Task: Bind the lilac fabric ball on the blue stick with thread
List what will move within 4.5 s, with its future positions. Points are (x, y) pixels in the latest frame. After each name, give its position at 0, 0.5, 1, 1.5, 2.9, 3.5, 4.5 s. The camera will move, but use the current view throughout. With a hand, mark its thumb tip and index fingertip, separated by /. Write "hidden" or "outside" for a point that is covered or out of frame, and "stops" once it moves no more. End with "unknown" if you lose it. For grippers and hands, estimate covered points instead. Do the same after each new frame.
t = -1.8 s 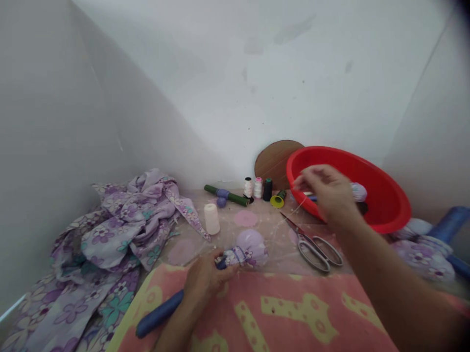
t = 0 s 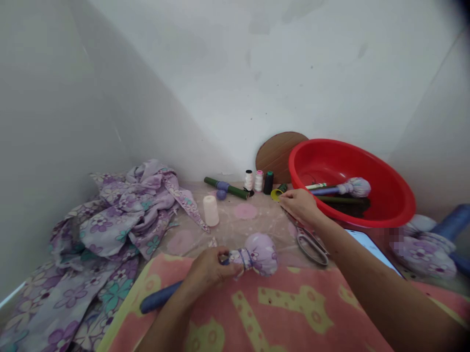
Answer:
lilac fabric ball on blue stick: (239, 259) (239, 258) (242, 262) (235, 246) (239, 244) stops
needle with white thread: (278, 203) (249, 250) (248, 235) (264, 250) (246, 251) (247, 252) (254, 245)
left hand: (238, 266)/(236, 263) (240, 266)/(236, 265) (240, 258)/(239, 272) (233, 247)/(233, 254) (235, 242)/(236, 253) (237, 244)/(238, 255) (239, 248)/(238, 246)
right hand: (281, 198)/(278, 201) (252, 252)/(252, 253) (251, 231)/(253, 235) (267, 250)/(273, 254) (253, 257)/(243, 252) (252, 257)/(246, 255) (260, 261)/(251, 253)

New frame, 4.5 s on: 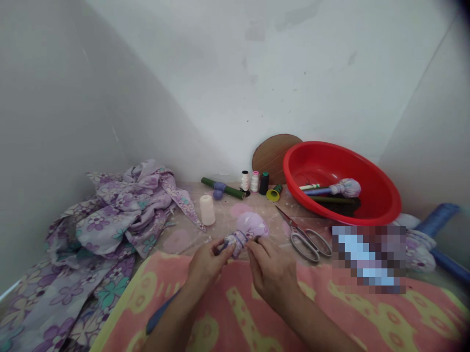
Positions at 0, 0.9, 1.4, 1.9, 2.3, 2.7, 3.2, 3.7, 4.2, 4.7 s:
lilac fabric ball on blue stick: (235, 243) (241, 264) (240, 266) (240, 274) (241, 276) (240, 281) (235, 289) (234, 291) (232, 268) (227, 245)
needle with white thread: (248, 242) (285, 196) (248, 259) (271, 206) (245, 245) (247, 272) (251, 242) (253, 240) (282, 219) (295, 242)
left hand: (233, 245)/(233, 244) (244, 269)/(237, 272) (243, 274)/(236, 277) (241, 278)/(236, 282) (240, 281)/(236, 286) (241, 286)/(233, 287) (235, 292)/(230, 299) (233, 296)/(232, 299) (229, 264)/(226, 277) (225, 243)/(226, 248)
right hand: (253, 256)/(244, 249) (300, 174)/(299, 177) (251, 271)/(249, 262) (274, 201)/(275, 206) (256, 247)/(252, 245) (253, 278)/(248, 274) (260, 216)/(265, 221) (264, 210)/(272, 217) (291, 206)/(295, 213) (314, 254)/(309, 260)

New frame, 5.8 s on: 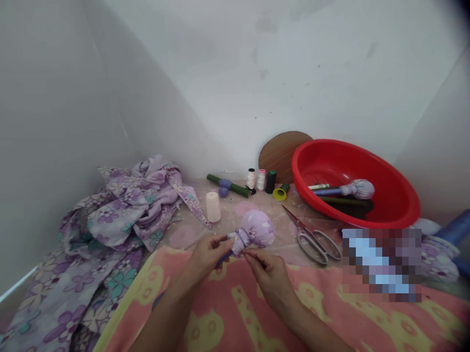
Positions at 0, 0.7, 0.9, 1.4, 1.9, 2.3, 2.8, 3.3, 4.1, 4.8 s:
lilac fabric ball on blue stick: (238, 242) (240, 241) (240, 241) (238, 242) (233, 241) (233, 247) (239, 261) (240, 260) (241, 268) (242, 274)
needle with white thread: (244, 251) (246, 249) (245, 249) (245, 245) (240, 239) (241, 228) (287, 181) (249, 249) (247, 240) (259, 222)
left hand: (235, 241)/(237, 243) (238, 242)/(238, 245) (238, 242)/(239, 246) (237, 245)/(238, 242) (235, 246)/(233, 234) (239, 252)/(238, 248) (241, 265)/(235, 262) (243, 264)/(237, 264) (243, 269)/(237, 271) (244, 272)/(239, 275)
right hand: (248, 256)/(240, 256) (248, 251)/(243, 258) (247, 250)/(244, 257) (247, 256)/(243, 247) (243, 242)/(242, 246) (242, 227)/(242, 234) (308, 162)/(306, 164) (253, 261)/(248, 254) (256, 242)/(250, 238) (261, 216)/(264, 220)

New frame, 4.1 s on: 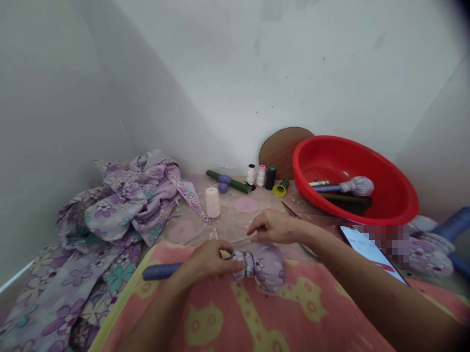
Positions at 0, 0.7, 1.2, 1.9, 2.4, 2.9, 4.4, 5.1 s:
lilac fabric ball on blue stick: (241, 263) (242, 269) (241, 270) (233, 259) (227, 243) hidden (234, 242) (231, 246)
needle with white thread: (247, 236) (259, 218) (267, 211) (277, 201) (267, 217) (251, 241) (243, 247) (244, 242)
left hand: (243, 264)/(237, 266) (244, 268)/(238, 271) (242, 267)/(239, 271) (232, 258)/(229, 263) (224, 245)/(222, 238) unknown
right hand: (256, 238)/(250, 234) (261, 212)/(264, 217) unknown

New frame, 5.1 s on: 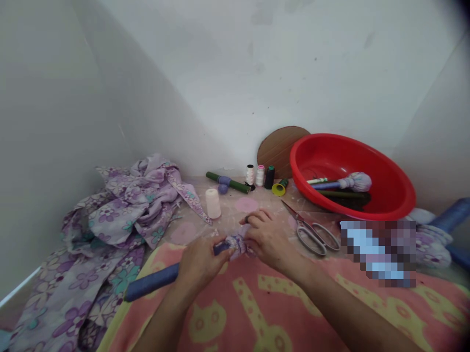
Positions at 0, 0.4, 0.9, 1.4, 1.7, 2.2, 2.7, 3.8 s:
lilac fabric ball on blue stick: (232, 244) (230, 238) (234, 240) (228, 245) (239, 252) (237, 254) (238, 257) (237, 275)
needle with white thread: (244, 240) (259, 248) (258, 229) (236, 233) (251, 201) (265, 186) (246, 246) (250, 260)
left hand: (230, 249)/(229, 239) (226, 242)/(224, 234) (233, 243)/(233, 239) (239, 246)/(236, 239) (240, 255)/(235, 251) (235, 256)/(230, 253) (237, 258)/(229, 260) (237, 279)/(232, 272)
right hand: (246, 239)/(245, 242) (269, 254)/(269, 259) (267, 232)/(257, 232) (240, 236)/(242, 241) (254, 191)/(254, 198) (272, 185)/(269, 185) (250, 249)/(250, 250) (258, 261)/(251, 265)

